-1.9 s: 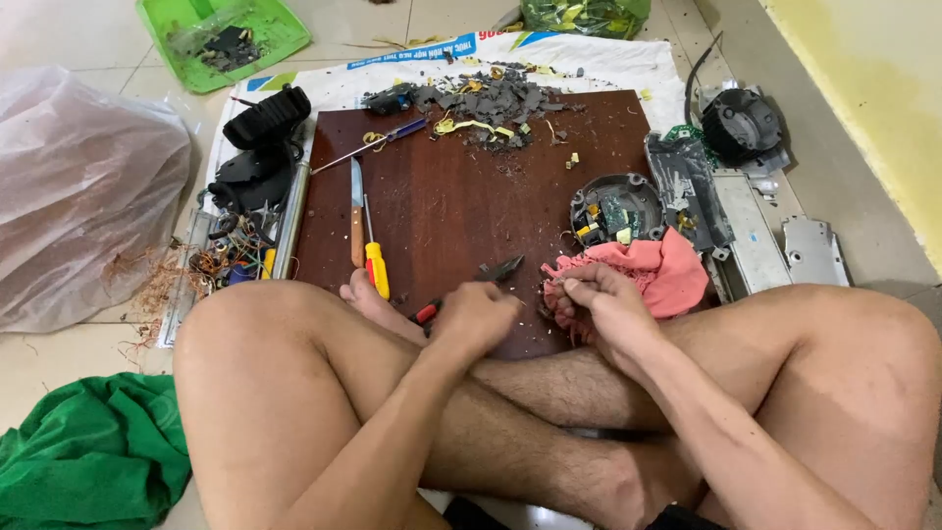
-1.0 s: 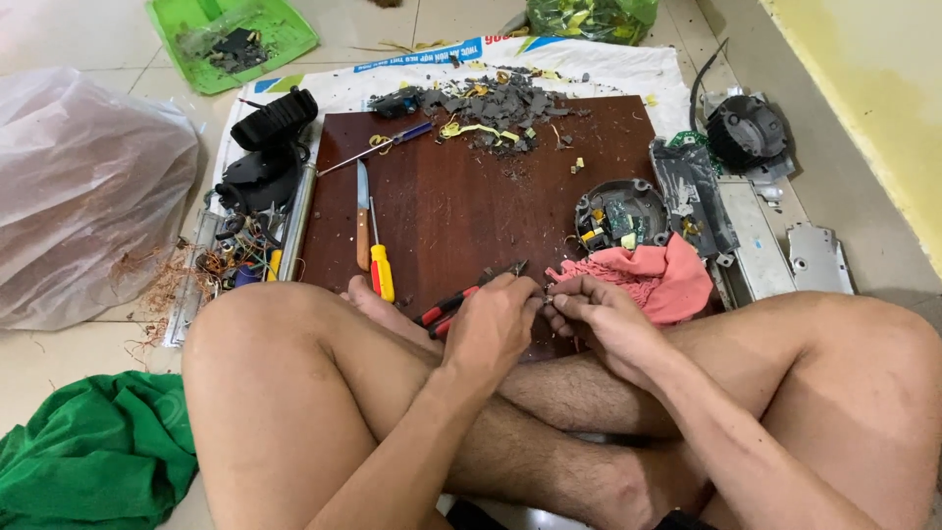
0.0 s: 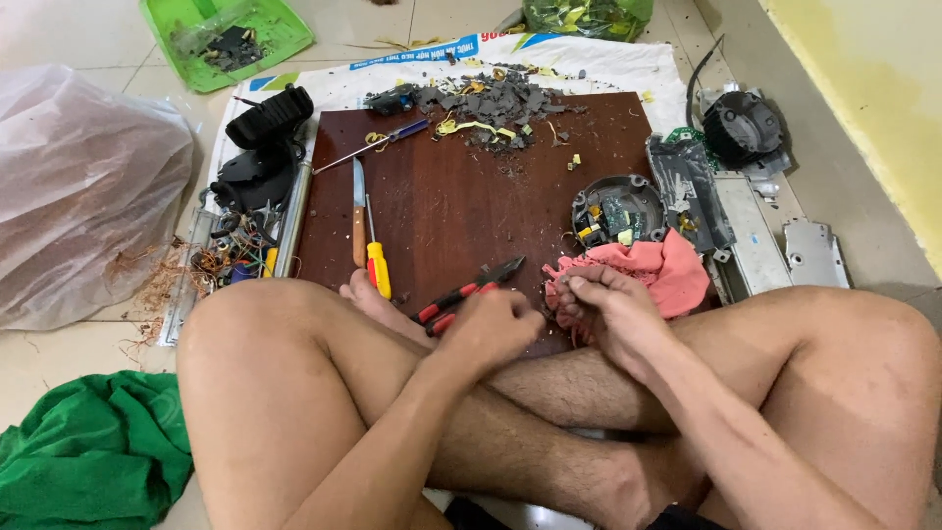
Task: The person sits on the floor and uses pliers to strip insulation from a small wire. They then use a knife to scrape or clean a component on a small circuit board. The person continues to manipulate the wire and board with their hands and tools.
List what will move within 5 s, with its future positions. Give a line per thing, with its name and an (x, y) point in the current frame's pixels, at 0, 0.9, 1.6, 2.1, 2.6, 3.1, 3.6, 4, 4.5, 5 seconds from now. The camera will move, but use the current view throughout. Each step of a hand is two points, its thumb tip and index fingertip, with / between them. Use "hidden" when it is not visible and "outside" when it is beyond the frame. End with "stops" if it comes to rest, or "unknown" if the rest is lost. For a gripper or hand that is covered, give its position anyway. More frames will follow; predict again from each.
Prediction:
small coil component with thin copper wire: (545, 305) (536, 300) (538, 294) (540, 288) (543, 295) (548, 304) (546, 305) (547, 313) (529, 274) (545, 298)
left hand: (532, 325)/(534, 330) (509, 295)/(516, 308) (532, 282)/(535, 298) (530, 286)/(523, 276) (530, 304)/(527, 301) (539, 308)/(539, 301) (538, 310)/(539, 310) (540, 320)/(541, 341) (518, 272)/(534, 280) (540, 292)/(551, 311)
right hand: (572, 280)/(569, 273) (552, 300)/(544, 293) (551, 305)/(549, 296) (582, 278)/(579, 275) (567, 287)/(561, 287) (561, 306)/(558, 310) (564, 302)/(564, 320) (565, 294)/(566, 310) (571, 300)/(564, 317) (561, 301)/(556, 317)

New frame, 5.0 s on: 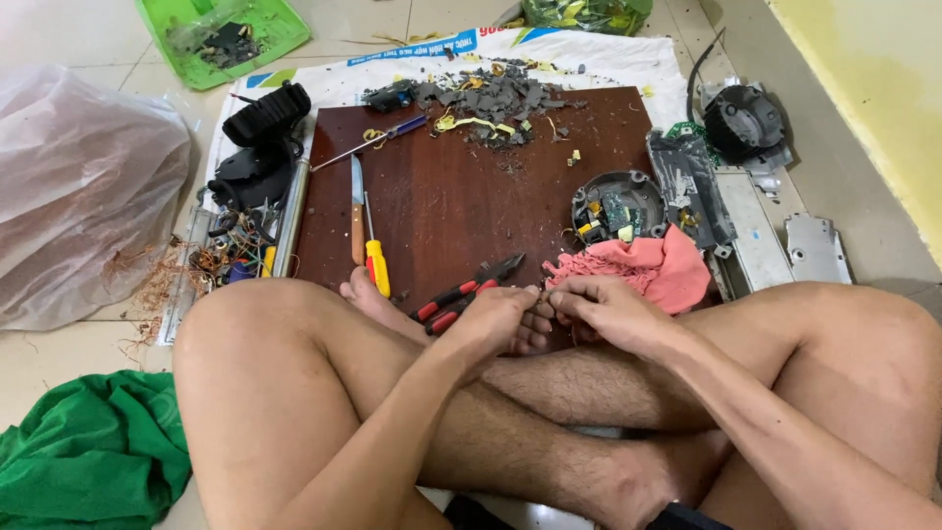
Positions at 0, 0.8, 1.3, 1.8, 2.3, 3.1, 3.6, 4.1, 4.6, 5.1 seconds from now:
small coil component with thin copper wire: (542, 294) (541, 288) (528, 280) (531, 285) (546, 296) (546, 308) (537, 307) (527, 301) (539, 310) (534, 322)
left hand: (537, 288)/(548, 308) (538, 275)/(538, 293) (507, 265)/(529, 291) (520, 274)/(531, 303) (537, 307)/(538, 293) (537, 310)/(534, 324) (535, 311)/(528, 323) (523, 307)/(518, 306) (530, 314)/(529, 328) (526, 327)/(522, 329)
right hand: (558, 298)/(553, 314) (560, 302)/(551, 310) (558, 297)/(551, 308) (568, 282)/(562, 306) (565, 288)/(553, 293) (557, 293)/(554, 301) (562, 282)/(564, 270) (537, 301)/(548, 315) (554, 305)/(550, 324) (562, 317)/(558, 279)

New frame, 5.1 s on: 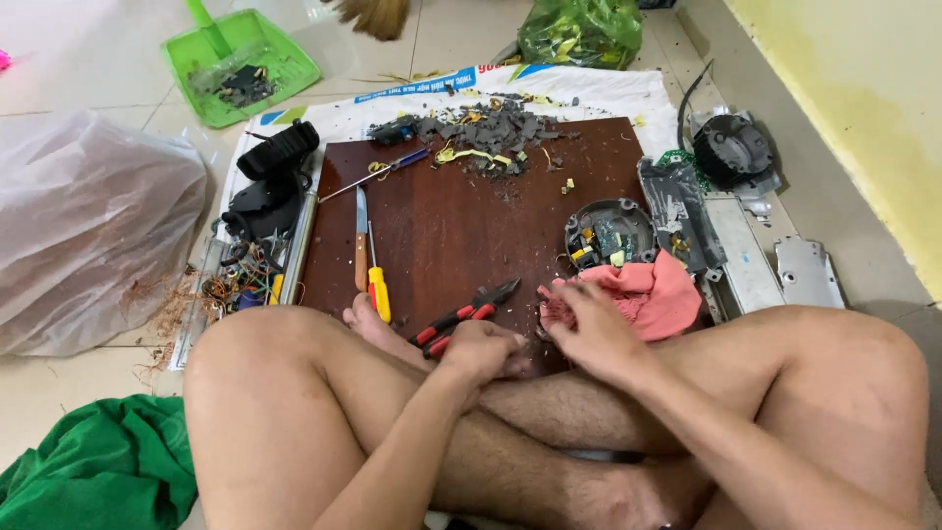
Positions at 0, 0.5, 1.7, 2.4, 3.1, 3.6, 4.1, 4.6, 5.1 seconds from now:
small coil component with thin copper wire: (530, 337) (526, 333) (503, 302) (524, 311) (529, 325) (537, 326) (513, 301) (530, 322) (529, 313)
left hand: (522, 341)/(519, 344) (511, 317)/(517, 328) (495, 309)/(495, 304) (513, 321)/(513, 311) (523, 336)/(524, 341) (531, 321)/(536, 338) (502, 295)/(511, 313) (523, 329)/(519, 322) (522, 318)/(516, 314)
right hand: (557, 331)/(552, 294) (537, 350)/(552, 363) (584, 290)/(565, 267) (534, 322)/(536, 322) (545, 316)/(546, 331) (553, 291)/(548, 307) (539, 311)/(541, 323) (566, 301)/(549, 265) (539, 336)/(550, 341)

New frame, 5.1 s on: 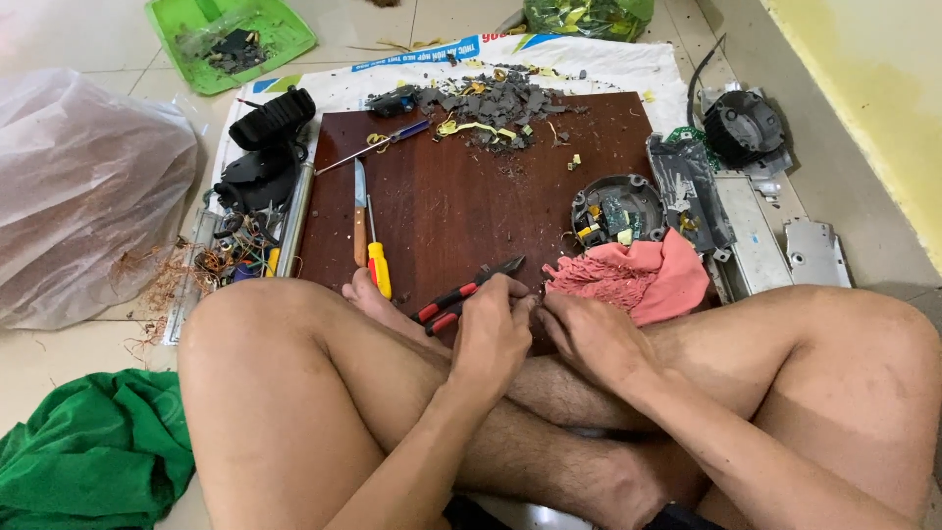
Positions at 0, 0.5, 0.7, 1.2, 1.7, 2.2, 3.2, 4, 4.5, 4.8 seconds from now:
small coil component with thin copper wire: (536, 297) (549, 321) (527, 307) (540, 325) (549, 316) (530, 299) (544, 313) (533, 299) stops
left hand: (529, 302)/(523, 298) (544, 326)/(542, 331) (513, 313)/(516, 317) (534, 330)/(531, 351) (541, 319)/(541, 331) (517, 305)/(512, 298) (536, 313)/(539, 332) (529, 302)/(531, 298) (538, 313)/(532, 293) (530, 308)/(531, 292)
right hand: (546, 321)/(556, 326) (557, 306)/(559, 317) (557, 321)/(558, 324) (559, 295)/(560, 309) (572, 297)/(574, 308) (543, 306)/(548, 303) (554, 293)/(551, 309) (547, 304)/(547, 305) (550, 296)/(551, 306) (551, 296)/(552, 309)

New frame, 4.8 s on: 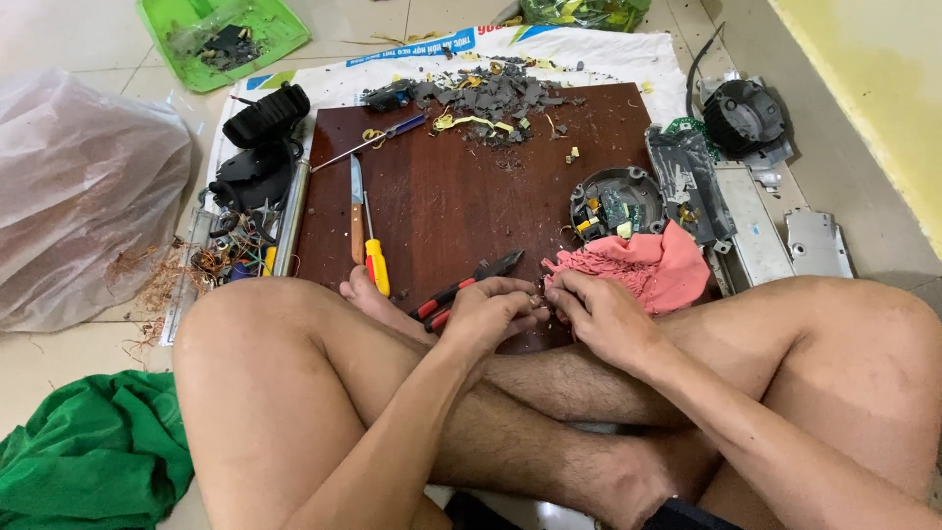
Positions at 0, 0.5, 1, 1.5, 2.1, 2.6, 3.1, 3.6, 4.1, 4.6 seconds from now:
small coil component with thin copper wire: (539, 300) (537, 291) (542, 303) (516, 290) (531, 291) (532, 300) (532, 287) (511, 272) (517, 290) (541, 294)
left hand: (531, 308)/(532, 291) (527, 296)/(518, 276) (535, 309)/(519, 293) (508, 291)/(505, 270) (516, 297)/(504, 276) (525, 306)/(514, 297) (529, 295)/(518, 283) (484, 271)/(483, 262) (513, 287)/(518, 283) (538, 288)/(540, 292)
right hand: (552, 296)/(553, 309) (550, 293)/(550, 307) (554, 298)/(555, 310) (563, 289)/(563, 300) (576, 282)/(577, 292) (572, 284)/(574, 295) (580, 276)/(580, 285) (583, 271)/(581, 283) (525, 300)/(527, 295) (541, 294)/(543, 300)

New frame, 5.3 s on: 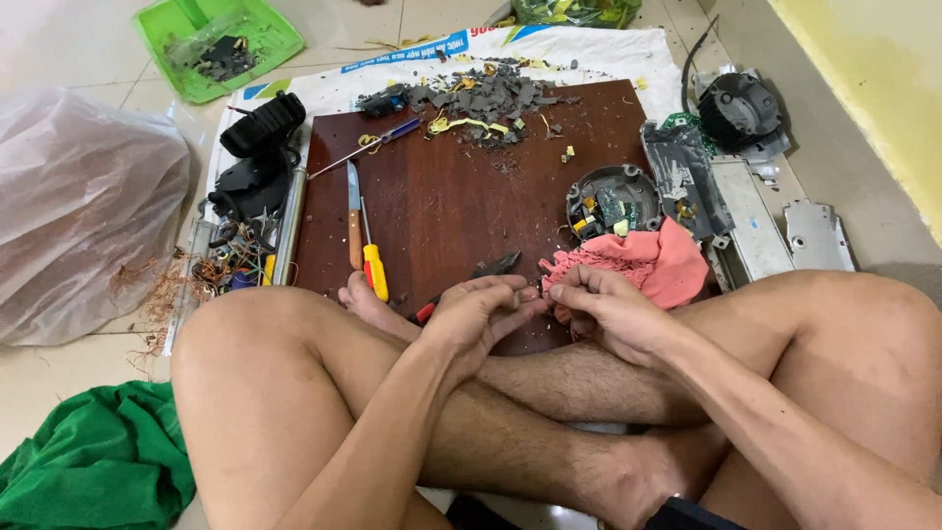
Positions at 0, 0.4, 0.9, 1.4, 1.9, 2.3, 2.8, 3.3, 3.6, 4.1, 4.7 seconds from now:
small coil component with thin copper wire: (537, 294) (536, 288) (517, 291) (510, 265) (528, 291) (554, 318) (532, 290) (527, 290) (532, 287) (539, 296) (533, 303)
left hand: (518, 302)/(521, 283) (515, 291)/(513, 274) (504, 295)/(495, 279) (491, 255)/(516, 293) (528, 307)/(527, 287) (552, 328)/(556, 324) (525, 299)/(528, 287) (520, 290)/(518, 294) (529, 290)/(524, 302) (536, 304)/(519, 306) (530, 307)/(524, 296)
right hand: (548, 290)/(552, 294) (554, 280)/(559, 285) (555, 280)/(561, 286) (562, 277)/(568, 284) (565, 280)/(569, 285) (565, 283)/(571, 287) (582, 256)/(585, 265) (600, 249)/(603, 258) (605, 249)/(608, 259) (552, 287)/(546, 248) (538, 315)/(543, 320)

